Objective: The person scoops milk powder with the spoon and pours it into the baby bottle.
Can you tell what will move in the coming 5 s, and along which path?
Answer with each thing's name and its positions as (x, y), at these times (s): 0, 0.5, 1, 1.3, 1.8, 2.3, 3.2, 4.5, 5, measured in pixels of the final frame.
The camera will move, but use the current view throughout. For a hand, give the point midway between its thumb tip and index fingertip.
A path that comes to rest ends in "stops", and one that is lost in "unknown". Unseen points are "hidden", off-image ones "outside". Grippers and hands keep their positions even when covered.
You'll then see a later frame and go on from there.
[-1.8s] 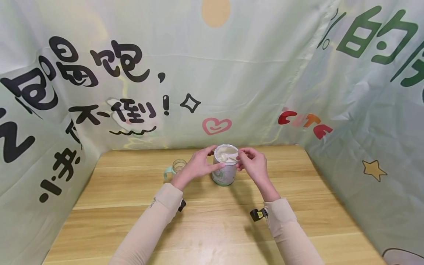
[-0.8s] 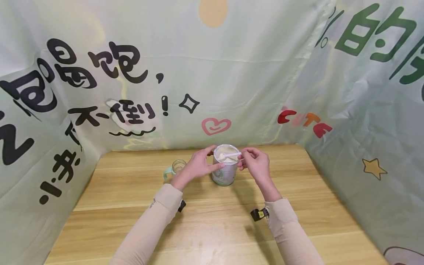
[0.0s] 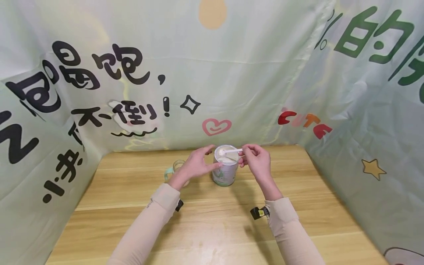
white plastic measuring spoon: (230, 152) (225, 150) (219, 150) (213, 151) (205, 152) (197, 153) (190, 156) stops
left hand: (222, 155) (213, 156) (204, 156) (200, 157) (194, 160) (189, 161) (184, 166) stops
right hand: (246, 147) (241, 146) (234, 146) (229, 147) (219, 147) (211, 148) (203, 152) (202, 159) (202, 159)

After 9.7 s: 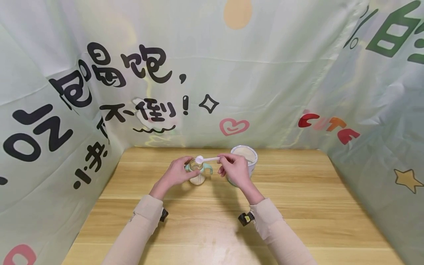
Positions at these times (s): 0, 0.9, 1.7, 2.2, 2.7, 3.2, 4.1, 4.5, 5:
white plastic measuring spoon: (208, 160) (223, 150) (240, 146) (247, 148) (251, 152) (251, 155) stops
left hand: (201, 167) (205, 159) (212, 158) (222, 157) (232, 156) (234, 156) (241, 156) stops
right hand: (223, 158) (239, 149) (256, 144) (264, 146) (267, 149) (266, 152) (264, 154) (263, 155) (261, 155)

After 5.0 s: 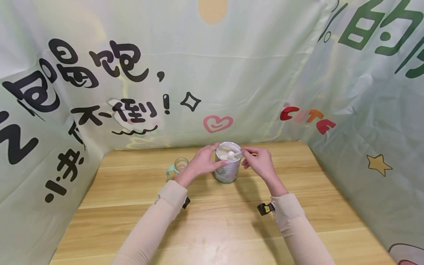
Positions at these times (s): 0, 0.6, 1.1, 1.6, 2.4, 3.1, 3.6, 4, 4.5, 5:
right hand: (245, 151) (243, 153) (242, 154) (242, 154) (243, 150) (246, 148) (247, 148) (241, 150) (237, 154) (236, 154)

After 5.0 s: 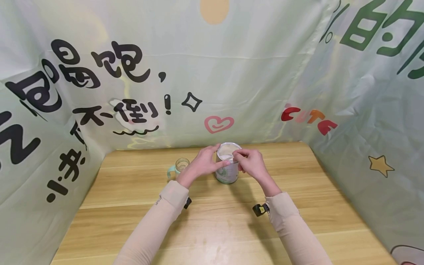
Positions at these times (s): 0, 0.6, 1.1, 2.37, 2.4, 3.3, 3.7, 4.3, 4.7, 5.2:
white plastic measuring spoon: (229, 157) (230, 157) (233, 155) (236, 150) (235, 150) (223, 143) (212, 145) (199, 149) (192, 153) (192, 155)
left hand: (228, 153) (228, 153) (228, 153) (225, 149) (224, 148) (199, 152) (193, 156) (186, 162) (182, 165) (184, 166)
right hand: (237, 155) (238, 154) (240, 152) (248, 146) (249, 145) (239, 140) (226, 141) (213, 145) (206, 148) (203, 151)

